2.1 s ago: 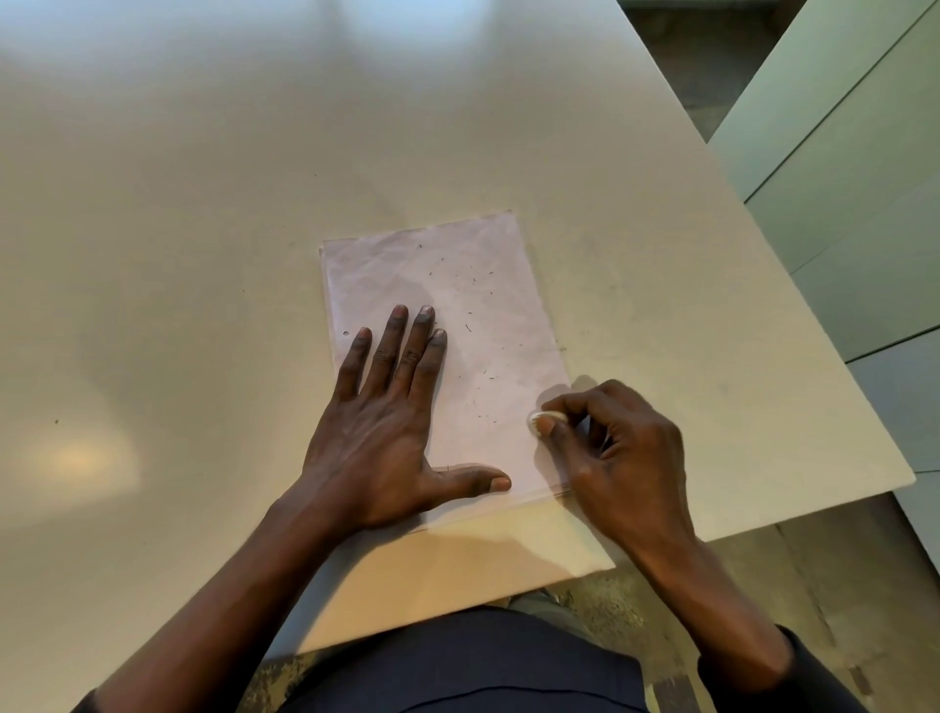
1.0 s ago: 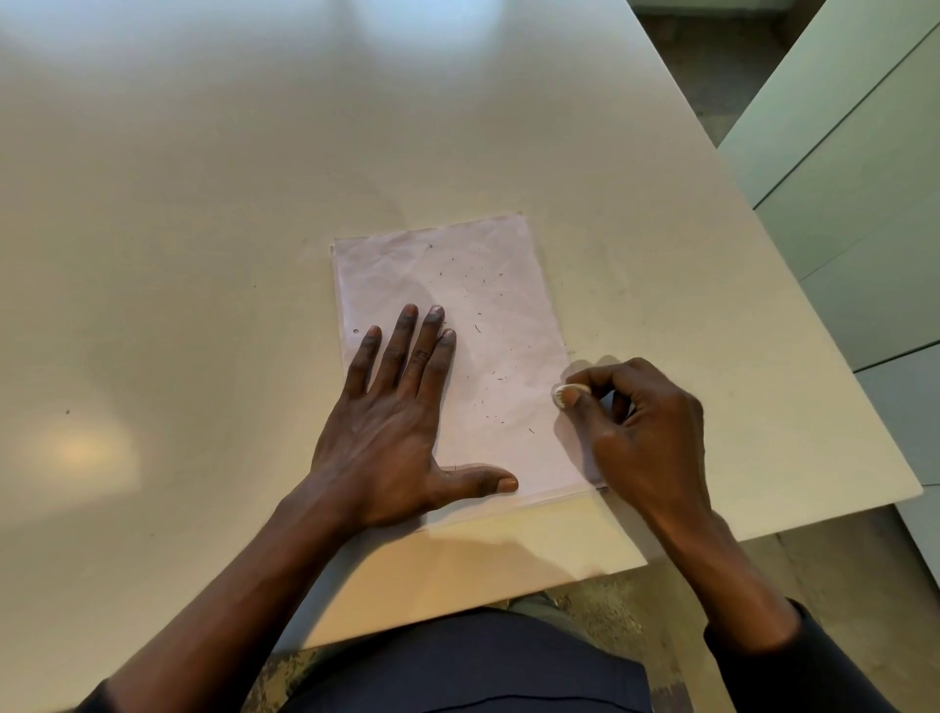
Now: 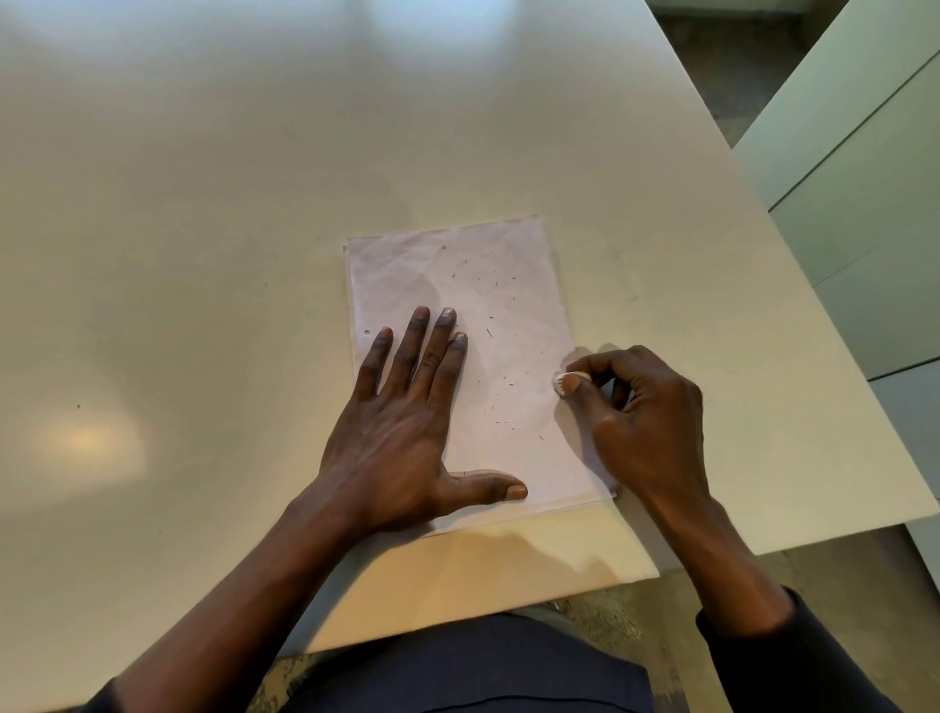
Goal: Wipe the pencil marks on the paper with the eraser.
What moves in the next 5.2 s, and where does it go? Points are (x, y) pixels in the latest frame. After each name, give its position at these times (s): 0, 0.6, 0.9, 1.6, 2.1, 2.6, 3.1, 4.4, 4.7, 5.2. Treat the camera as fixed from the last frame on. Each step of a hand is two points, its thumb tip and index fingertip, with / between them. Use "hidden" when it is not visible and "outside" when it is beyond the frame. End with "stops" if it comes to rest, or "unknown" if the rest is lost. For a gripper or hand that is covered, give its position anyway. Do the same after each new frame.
small white eraser: (567, 381) (548, 382) (531, 393) (571, 425) (561, 404) (534, 364) (522, 369) (509, 369) (479, 255) (459, 254)
left hand: (519, 482)/(457, 329) (520, 481)/(458, 328) (519, 482)/(457, 328) (533, 475)/(464, 320) (551, 451)/(486, 320) (552, 451)/(484, 317) (550, 449)/(483, 318) (461, 390)/(409, 246) stops
right hand: (569, 380)/(577, 374) (550, 382)/(553, 377) (533, 393)/(536, 386) (574, 428)/(578, 418) (566, 404)/(571, 392) (535, 364)/(538, 357) (523, 366)/(526, 364) (509, 367)/(516, 368) (479, 253)/(483, 247) (463, 251)/(459, 244)

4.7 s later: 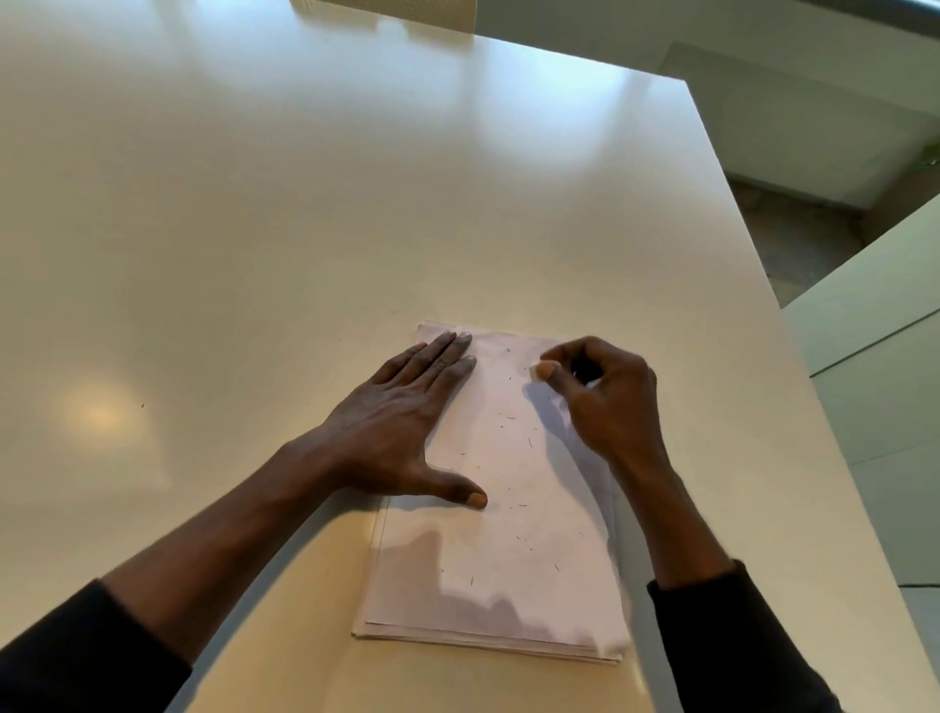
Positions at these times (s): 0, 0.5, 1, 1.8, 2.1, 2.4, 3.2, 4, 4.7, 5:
small white eraser: (539, 369) (518, 360) (519, 378) (565, 447) (534, 474) (465, 524) (465, 510) (447, 561) (469, 607) (439, 551)
left hand: (488, 492)/(475, 339) (488, 492)/(475, 340) (486, 493)/(475, 340) (454, 498)/(444, 366) (439, 554)/(432, 398) (442, 555)/(440, 405) (440, 556)/(441, 404) (438, 557)/(441, 405) stops
right hand: (539, 367)/(545, 363) (523, 358)/(521, 352) (521, 371)/(519, 364) (577, 448)/(573, 438) (544, 476)/(542, 465) (465, 526)/(467, 509) (468, 507)/(465, 495) (452, 560)/(449, 546) (471, 598)/(465, 585) (444, 551)/(443, 537)

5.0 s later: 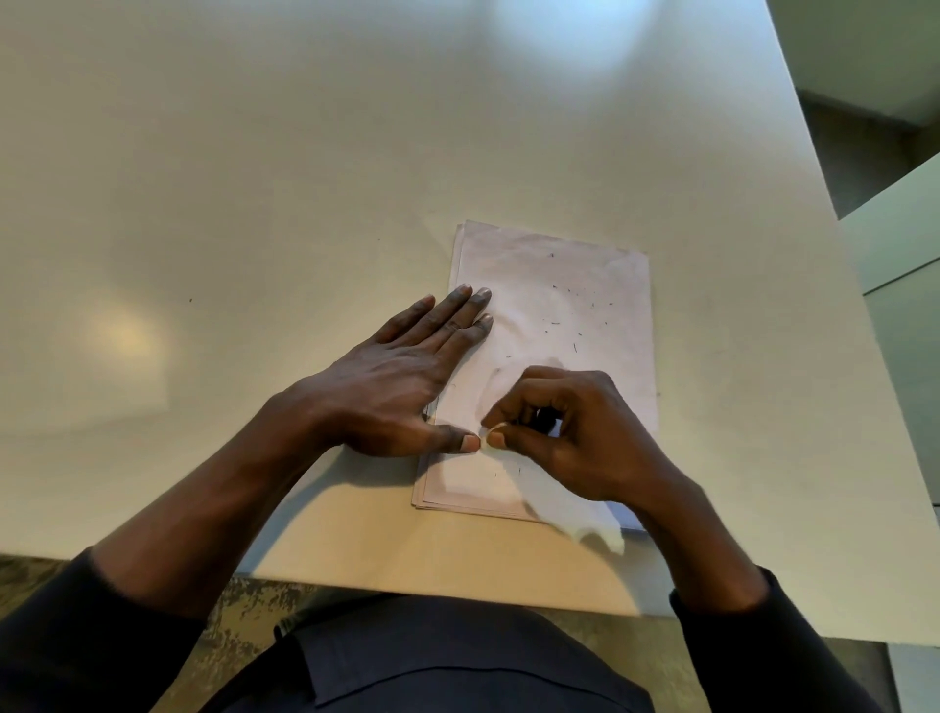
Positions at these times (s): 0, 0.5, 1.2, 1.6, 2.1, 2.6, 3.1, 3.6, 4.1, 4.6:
small white eraser: (489, 437) (489, 485) (557, 388) (539, 379) (478, 355) (479, 396) (490, 438) (501, 433) (503, 323) (522, 326)
left hand: (483, 437)/(489, 305) (483, 439)/(487, 305) (484, 441)/(490, 305) (477, 413)/(479, 278) stops
right hand: (494, 436)/(493, 425) (489, 476)/(487, 469) (560, 389)/(569, 376) (540, 376)/(549, 364) (486, 354)/(481, 343) (485, 393)/(481, 387) (496, 435)/(489, 424) (507, 428)/(501, 420) (508, 322)/(508, 311) (527, 327)/(527, 315)

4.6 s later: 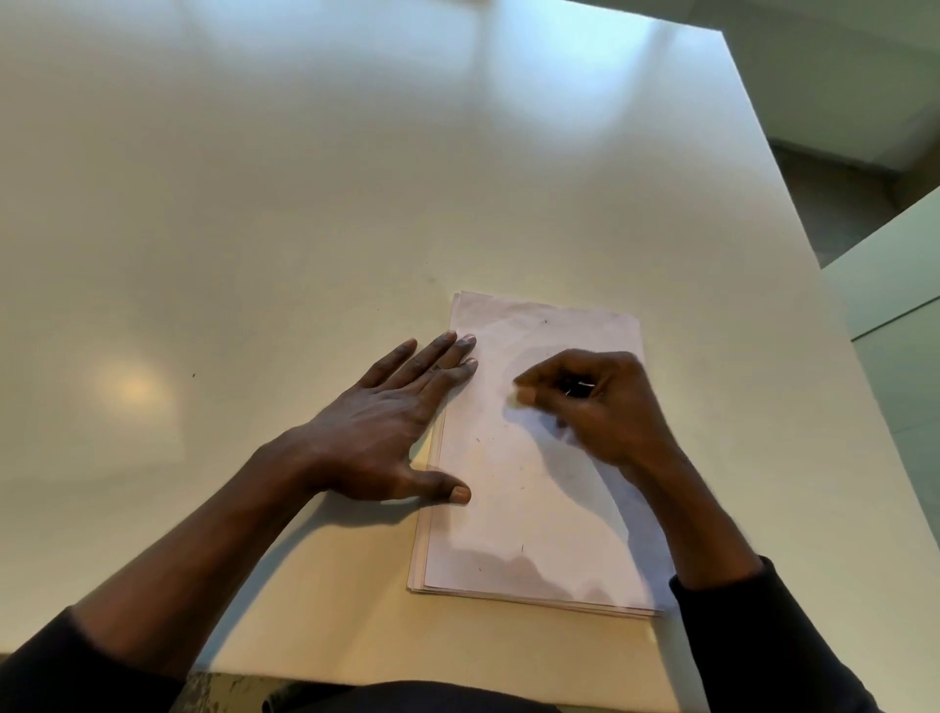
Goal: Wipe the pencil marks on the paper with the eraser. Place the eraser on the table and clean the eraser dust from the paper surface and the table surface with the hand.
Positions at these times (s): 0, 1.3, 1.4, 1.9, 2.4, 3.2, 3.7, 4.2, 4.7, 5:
small white eraser: (519, 395) (486, 264) (473, 264) (472, 272) (479, 273) stops
left hand: (472, 487)/(475, 349) (475, 490)/(481, 346) (475, 489)/(481, 345) (475, 486)/(480, 344) (461, 468)/(472, 342) (472, 483)/(476, 342) stops
right hand: (523, 396)/(524, 384) (489, 262)/(503, 261) (477, 261)/(490, 259) (476, 265)/(491, 263) (397, 445)/(455, 347) (418, 423)/(475, 336) (484, 377)/(547, 311) (533, 358)/(605, 323) (490, 438)/(560, 365) (417, 547)/(467, 420)

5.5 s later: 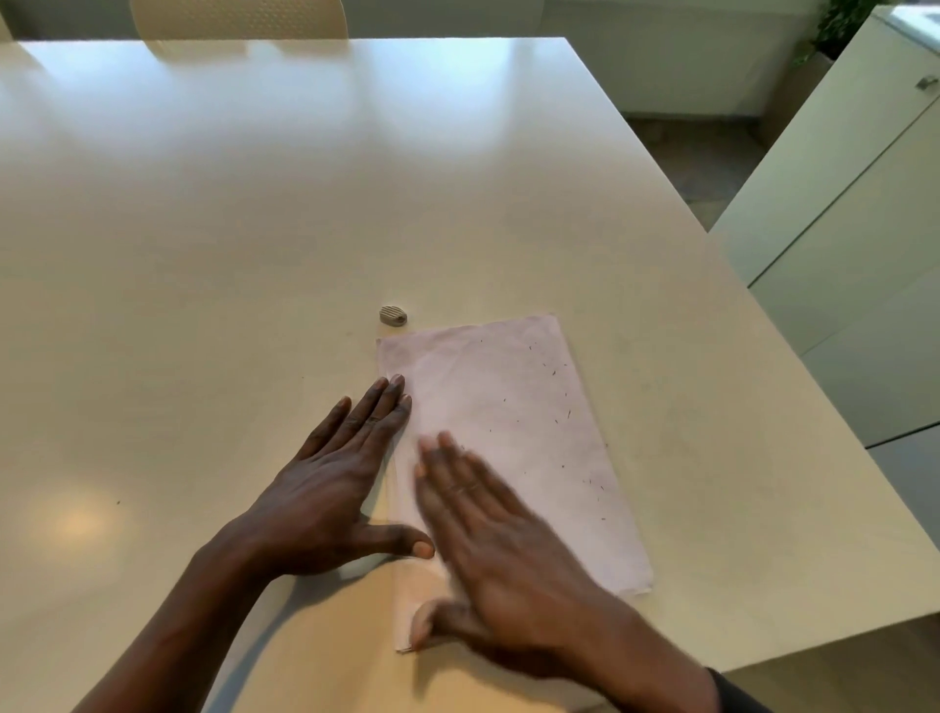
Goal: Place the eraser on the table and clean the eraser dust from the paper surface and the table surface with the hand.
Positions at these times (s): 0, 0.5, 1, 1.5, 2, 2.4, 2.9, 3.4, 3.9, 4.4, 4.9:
right hand: (401, 614)/(421, 465) (424, 559)/(464, 432) (461, 512)/(510, 399) (490, 515)/(541, 406) (494, 506)/(538, 400) (408, 637)/(442, 480) (390, 672)/(410, 498) (495, 484)/(529, 378) (439, 549)/(461, 426) (451, 470)/(487, 364) (494, 423)/(527, 346)

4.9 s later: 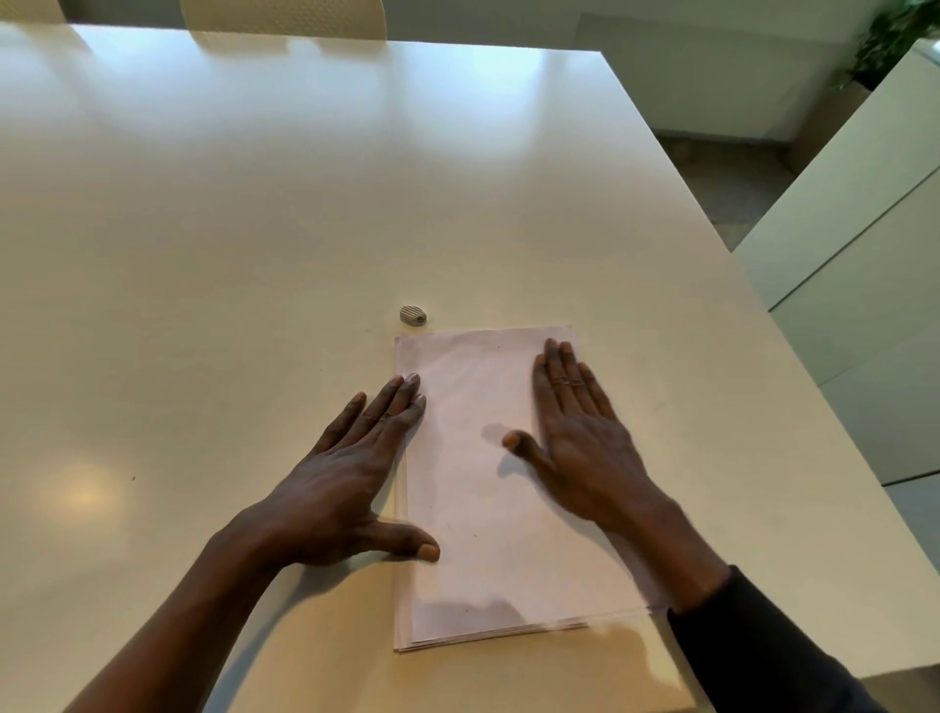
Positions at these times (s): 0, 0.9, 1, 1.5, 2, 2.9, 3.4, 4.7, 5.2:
right hand: (506, 430)/(543, 356) (563, 400)/(606, 339) (550, 402)/(598, 335) (505, 436)/(545, 357) (402, 451)/(428, 360) (421, 434)/(464, 348) (447, 473)/(498, 370) (527, 516)/(557, 405) (596, 416)/(620, 338)

